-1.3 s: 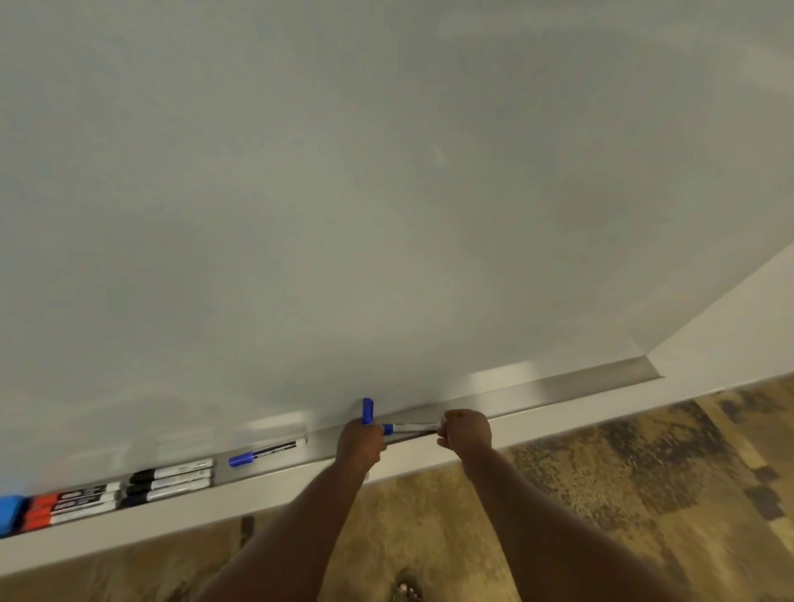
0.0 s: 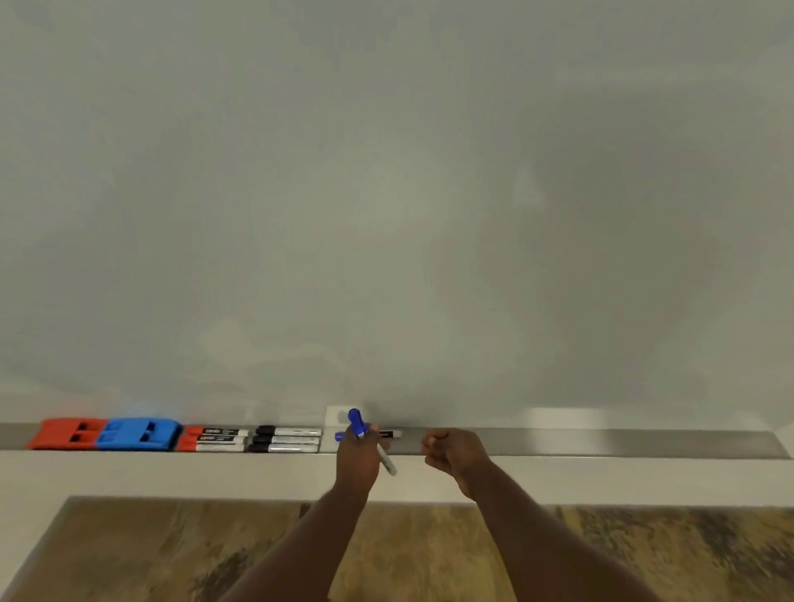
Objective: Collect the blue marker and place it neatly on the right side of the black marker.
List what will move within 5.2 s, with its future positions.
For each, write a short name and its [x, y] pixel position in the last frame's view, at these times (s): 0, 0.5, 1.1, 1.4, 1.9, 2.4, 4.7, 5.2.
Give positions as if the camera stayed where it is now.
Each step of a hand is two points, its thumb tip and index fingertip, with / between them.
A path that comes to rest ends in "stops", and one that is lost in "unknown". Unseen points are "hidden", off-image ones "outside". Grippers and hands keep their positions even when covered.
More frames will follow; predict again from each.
blue-capped marker: [362, 442] [336, 448] [325, 442] [317, 431] [334, 434] [341, 440] [361, 445] [360, 445]
blue-capped marker: [376, 447] [341, 449] [337, 443] [330, 429] [344, 429] [352, 434] [361, 437] [360, 437]
blue-capped marker: [370, 434] [369, 433] [376, 433] [370, 414] [355, 417] [360, 423] [365, 431] [364, 430]
left hand: [374, 429]/[376, 435] [343, 429]/[344, 431] [335, 421]/[339, 430] [332, 411]/[343, 423] [347, 415]/[352, 411] [353, 424]/[354, 421] [332, 420]/[335, 432] [334, 424]/[336, 435]
right hand: [434, 451]/[424, 442] [407, 439]/[400, 430] [392, 443]/[389, 439] [390, 430]/[387, 423] [369, 443]/[367, 436] [372, 450]/[373, 439] unknown

